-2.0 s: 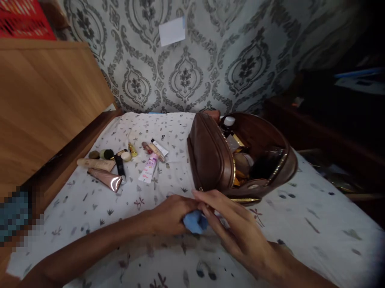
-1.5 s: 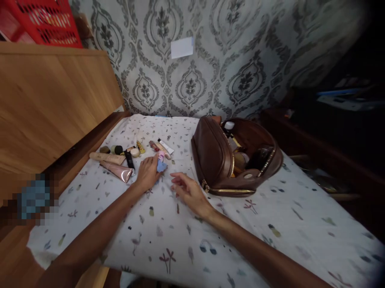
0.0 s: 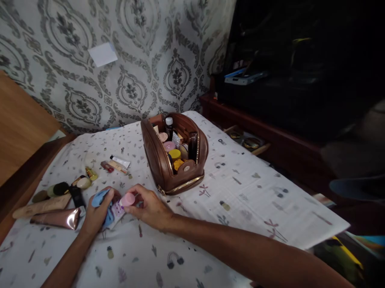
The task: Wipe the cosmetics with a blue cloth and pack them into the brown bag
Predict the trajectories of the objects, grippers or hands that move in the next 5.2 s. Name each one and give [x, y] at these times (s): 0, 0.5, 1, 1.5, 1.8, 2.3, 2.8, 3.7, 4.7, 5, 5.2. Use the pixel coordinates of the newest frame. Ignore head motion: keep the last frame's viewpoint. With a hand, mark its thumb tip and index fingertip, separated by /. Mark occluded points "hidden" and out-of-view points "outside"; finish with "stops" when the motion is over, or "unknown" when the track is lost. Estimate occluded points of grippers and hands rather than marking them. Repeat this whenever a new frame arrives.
blue cloth: [105, 206] [97, 200] [105, 204] [104, 200] [127, 208] [111, 200] [98, 202] [101, 218] [180, 203] [185, 209] [185, 206]
pink and white tube with pink cap: [121, 207] [118, 209] [127, 195] [126, 201] [135, 197] [125, 202] [122, 196] [135, 204] [194, 141] [187, 139] [192, 137]
left hand: [115, 188]/[114, 199] [107, 183]/[109, 189] [110, 189]/[117, 185] [107, 187]/[111, 191] [132, 203]/[132, 190] [118, 188]/[119, 192] [99, 184]/[110, 188] [110, 185]/[122, 199] [187, 201]/[182, 170] [174, 215]/[187, 175] [179, 210]/[185, 170]
right hand: [122, 209]/[125, 198] [124, 214]/[123, 202] [128, 198]/[137, 194] [127, 207]/[125, 199] [123, 206]/[129, 201] [120, 202]/[129, 200] [123, 197]/[130, 190] [140, 212]/[142, 192] [201, 116]/[215, 130] [185, 130]/[191, 124] [189, 134]/[191, 127]

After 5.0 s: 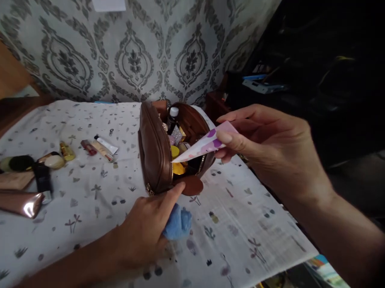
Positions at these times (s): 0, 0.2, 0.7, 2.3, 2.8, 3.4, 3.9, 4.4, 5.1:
blue cloth: [177, 222] [180, 222] [182, 216] [136, 210] [95, 202] [39, 197] [46, 201] [92, 164] [97, 159]
pink and white tube with pink cap: [206, 144] [214, 145] [195, 162] [182, 163] hidden hidden [181, 163] stops
left hand: [162, 224]/[187, 182] [169, 220]/[188, 179] [179, 218]/[188, 177] [126, 213]/[139, 192] [87, 206]/[95, 191] [33, 200]/[38, 190] [42, 203]/[55, 191] [84, 167]/[97, 152] [91, 161]/[93, 150]
right hand: [213, 133]/[219, 125] [211, 138]/[217, 129] [186, 160]/[196, 165] [187, 172]/[179, 159] unknown

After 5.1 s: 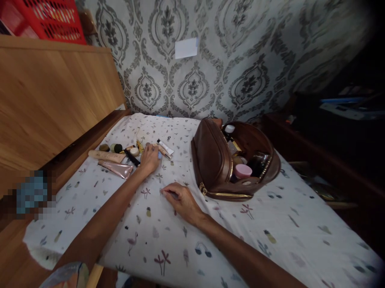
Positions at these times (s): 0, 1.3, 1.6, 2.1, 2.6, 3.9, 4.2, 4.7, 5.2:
blue cloth: [159, 156] [166, 186] [169, 189] [157, 190] [156, 201] [156, 194] stops
small yellow bottle with gold cap: [140, 147] [170, 167] [169, 179] [169, 192] [170, 188] [178, 182] [176, 186] [181, 186] [180, 183]
left hand: [156, 157]/[158, 149] [174, 173]/[175, 164] [176, 176]/[174, 164] [172, 176]/[164, 183] [170, 170]/[173, 180] [172, 171]/[172, 179] [171, 174]/[171, 178] [176, 181]/[175, 186] [172, 175]/[174, 177]
right hand: [164, 192]/[160, 195] [176, 173]/[170, 167] [172, 178]/[168, 179] [166, 199]/[164, 190] [165, 200]/[167, 192] [176, 187]/[176, 182] [175, 185]/[180, 181] [171, 189]/[175, 186] [170, 191]/[172, 185]

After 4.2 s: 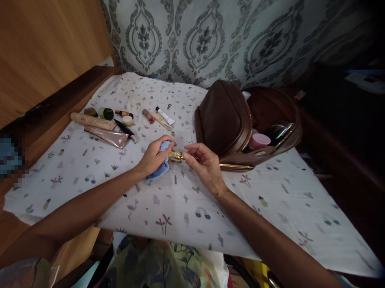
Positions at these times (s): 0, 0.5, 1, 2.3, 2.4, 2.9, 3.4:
blue cloth: [160, 163] [163, 166] [161, 165] [161, 165] [161, 164] [166, 172] [172, 175]
small yellow bottle with gold cap: [177, 157] [183, 157] [182, 154] [181, 160] [181, 162] [189, 152] [196, 156]
left hand: [177, 142]/[174, 147] [183, 150]/[179, 155] [178, 142]/[178, 146] [180, 146]/[183, 149] [181, 146]/[183, 147] [186, 144]/[181, 161] [188, 143]/[191, 154]
right hand: [182, 153]/[185, 150] [177, 158]/[179, 155] [176, 160]/[177, 154] [176, 161]/[174, 157] [177, 160]/[174, 159] [184, 158]/[186, 157] [203, 158]/[199, 150]

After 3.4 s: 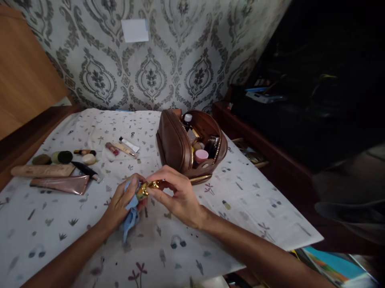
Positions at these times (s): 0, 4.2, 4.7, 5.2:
blue cloth: [131, 214] [172, 154] [171, 154] [176, 154]
small yellow bottle with gold cap: [148, 188] [194, 149] stops
brown leather cosmetics bag: [191, 146] [191, 157] stops
pale pink cosmetic tube: hidden hidden [168, 130] [172, 137]
left hand: [140, 176]/[151, 182] [169, 156]/[187, 142] [169, 156]/[187, 142] [170, 154]/[191, 137]

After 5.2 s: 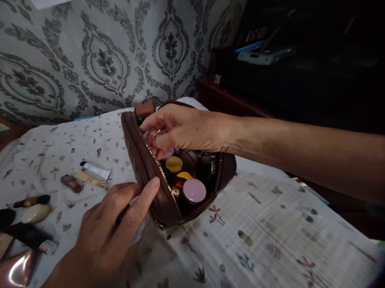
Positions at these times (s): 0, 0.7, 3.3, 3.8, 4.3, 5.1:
blue cloth: [134, 224] [133, 222] hidden hidden [83, 260] [4, 215]
right hand: [154, 148]/[141, 153] [151, 158]/[140, 150] unknown

